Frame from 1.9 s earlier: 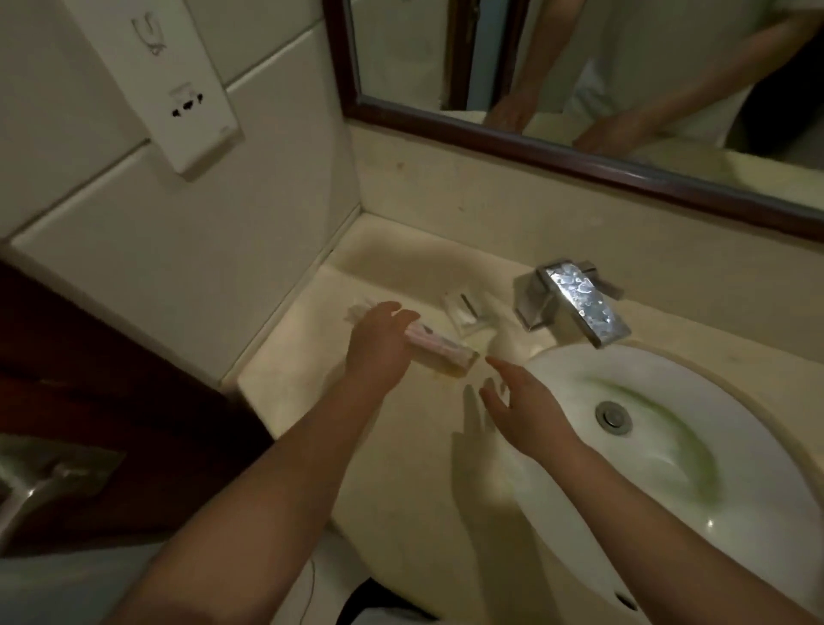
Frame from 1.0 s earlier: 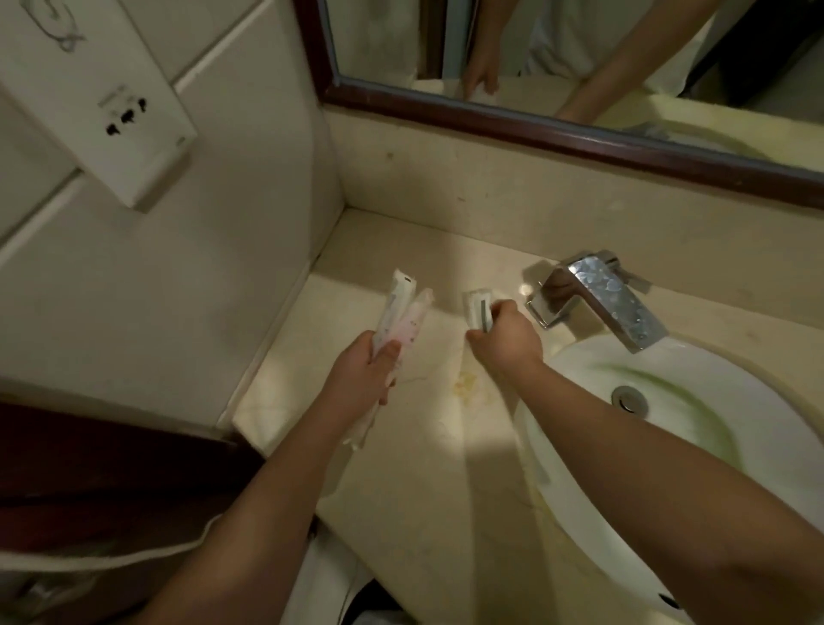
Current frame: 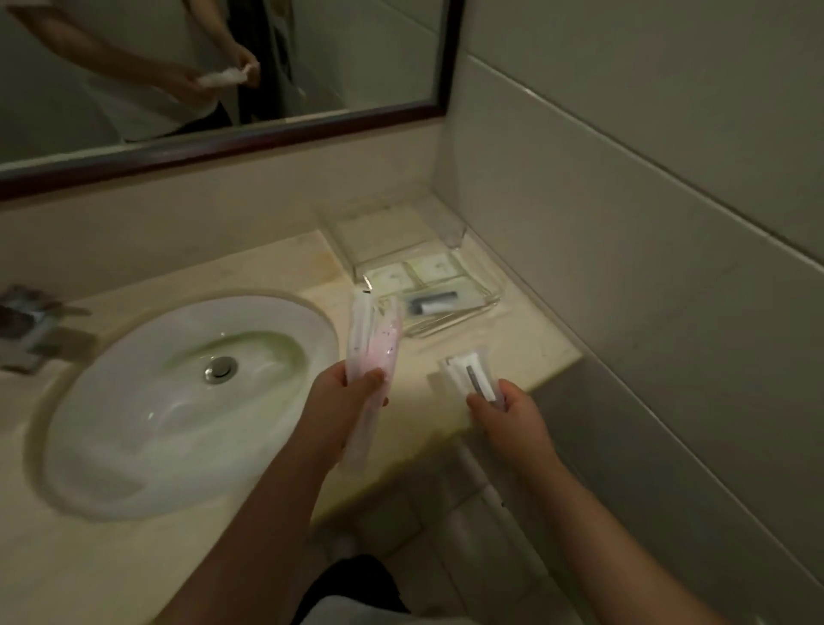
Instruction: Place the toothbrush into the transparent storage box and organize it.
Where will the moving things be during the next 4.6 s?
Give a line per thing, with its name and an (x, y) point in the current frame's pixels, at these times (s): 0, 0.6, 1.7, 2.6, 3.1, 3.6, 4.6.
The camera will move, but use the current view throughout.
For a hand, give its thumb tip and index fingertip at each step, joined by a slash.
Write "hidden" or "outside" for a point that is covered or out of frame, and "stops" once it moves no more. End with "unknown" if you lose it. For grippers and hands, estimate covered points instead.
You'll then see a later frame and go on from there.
wrapped toothbrush, white and pink: (357, 361) (420, 228) (428, 206) (423, 198) (424, 197) (436, 190) (454, 193)
wrapped toothbrush, pink: (379, 363) (415, 277) (419, 274) (428, 246) (434, 241) (461, 259) (460, 257)
small white toothpaste packet: (474, 379) (488, 279) hidden hidden hidden hidden hidden
left hand: (379, 369)/(381, 365) (418, 277)/(418, 278) (417, 264)/(423, 273) (386, 268)/(396, 262) (392, 263)/(390, 267) (389, 268)/(396, 266) (391, 259)/(396, 258)
right hand: (473, 402)/(475, 409) (498, 279)/(508, 274) (423, 255)/(426, 265) (436, 240)/(430, 233) (441, 232)/(437, 227) (464, 238)/(460, 237) (468, 248)/(464, 242)

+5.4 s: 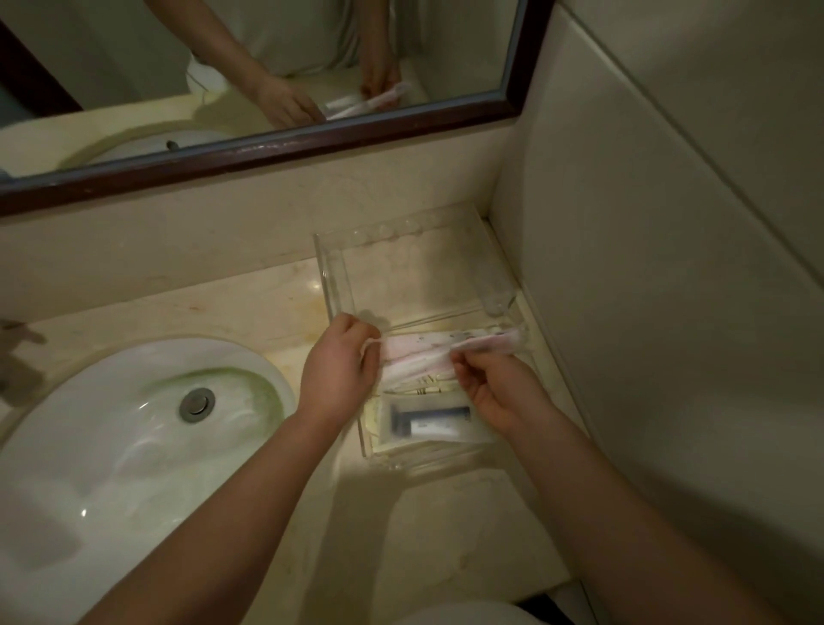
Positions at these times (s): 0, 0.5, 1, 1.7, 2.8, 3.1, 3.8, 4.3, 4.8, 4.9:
wrapped toothbrush, pink: (448, 354) (419, 372) (433, 355) (388, 371) (415, 352) (419, 353) (447, 358) (438, 358) (418, 366) (418, 366)
left hand: (374, 345)/(377, 340) (369, 371)/(373, 381) (388, 371)/(385, 381) (375, 351)/(376, 350) (363, 380)/(352, 371) (364, 382)/(351, 358) (389, 395)/(403, 374) (424, 384)/(400, 339) (417, 428)/(359, 377) (418, 431)/(358, 376)
right hand: (457, 353)/(458, 345) (488, 352)/(484, 355) (493, 328)/(499, 322) (446, 381)/(455, 392) (481, 331)/(499, 316) (491, 346)/(499, 320) (493, 344)/(492, 338) (462, 353)/(475, 312) (477, 432)/(533, 357) (480, 431)/(537, 351)

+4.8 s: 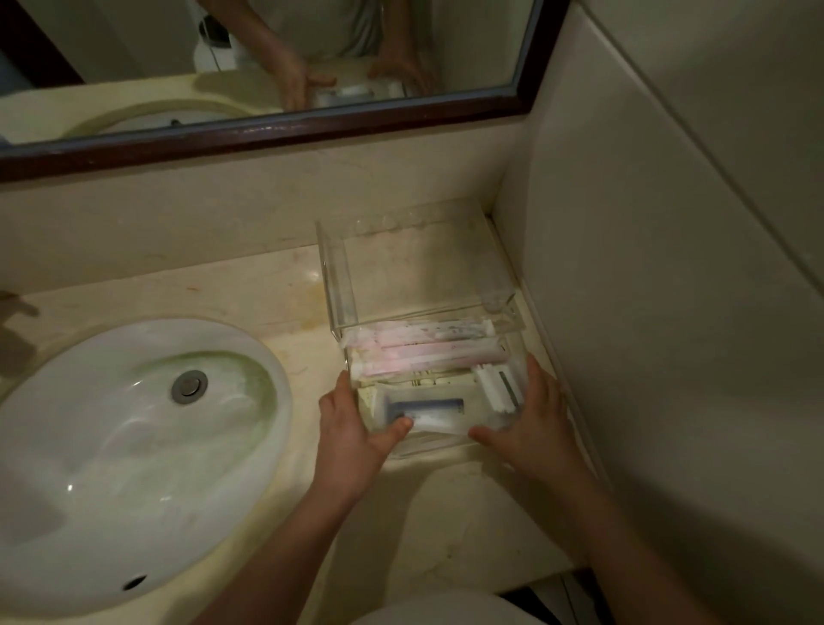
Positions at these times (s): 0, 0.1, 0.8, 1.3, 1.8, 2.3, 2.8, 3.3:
transparent storage box drawer: (435, 389) (435, 388) (437, 383) (430, 356) (421, 326) (415, 299) (410, 279) (408, 267)
left hand: (410, 419)/(355, 366) (411, 422)/(353, 366) (390, 403)/(369, 382) (394, 382)/(362, 354) (388, 351)/(326, 337) (386, 326)/(317, 310) (396, 332)/(326, 295) (378, 318)/(339, 313)
right hand: (469, 427)/(528, 355) (473, 426)/(532, 350) (509, 380)/(513, 365) (493, 353)/(520, 331) (467, 364)/(522, 304) (465, 337)/(514, 278) (460, 318)/(513, 274) (463, 305)/(514, 278)

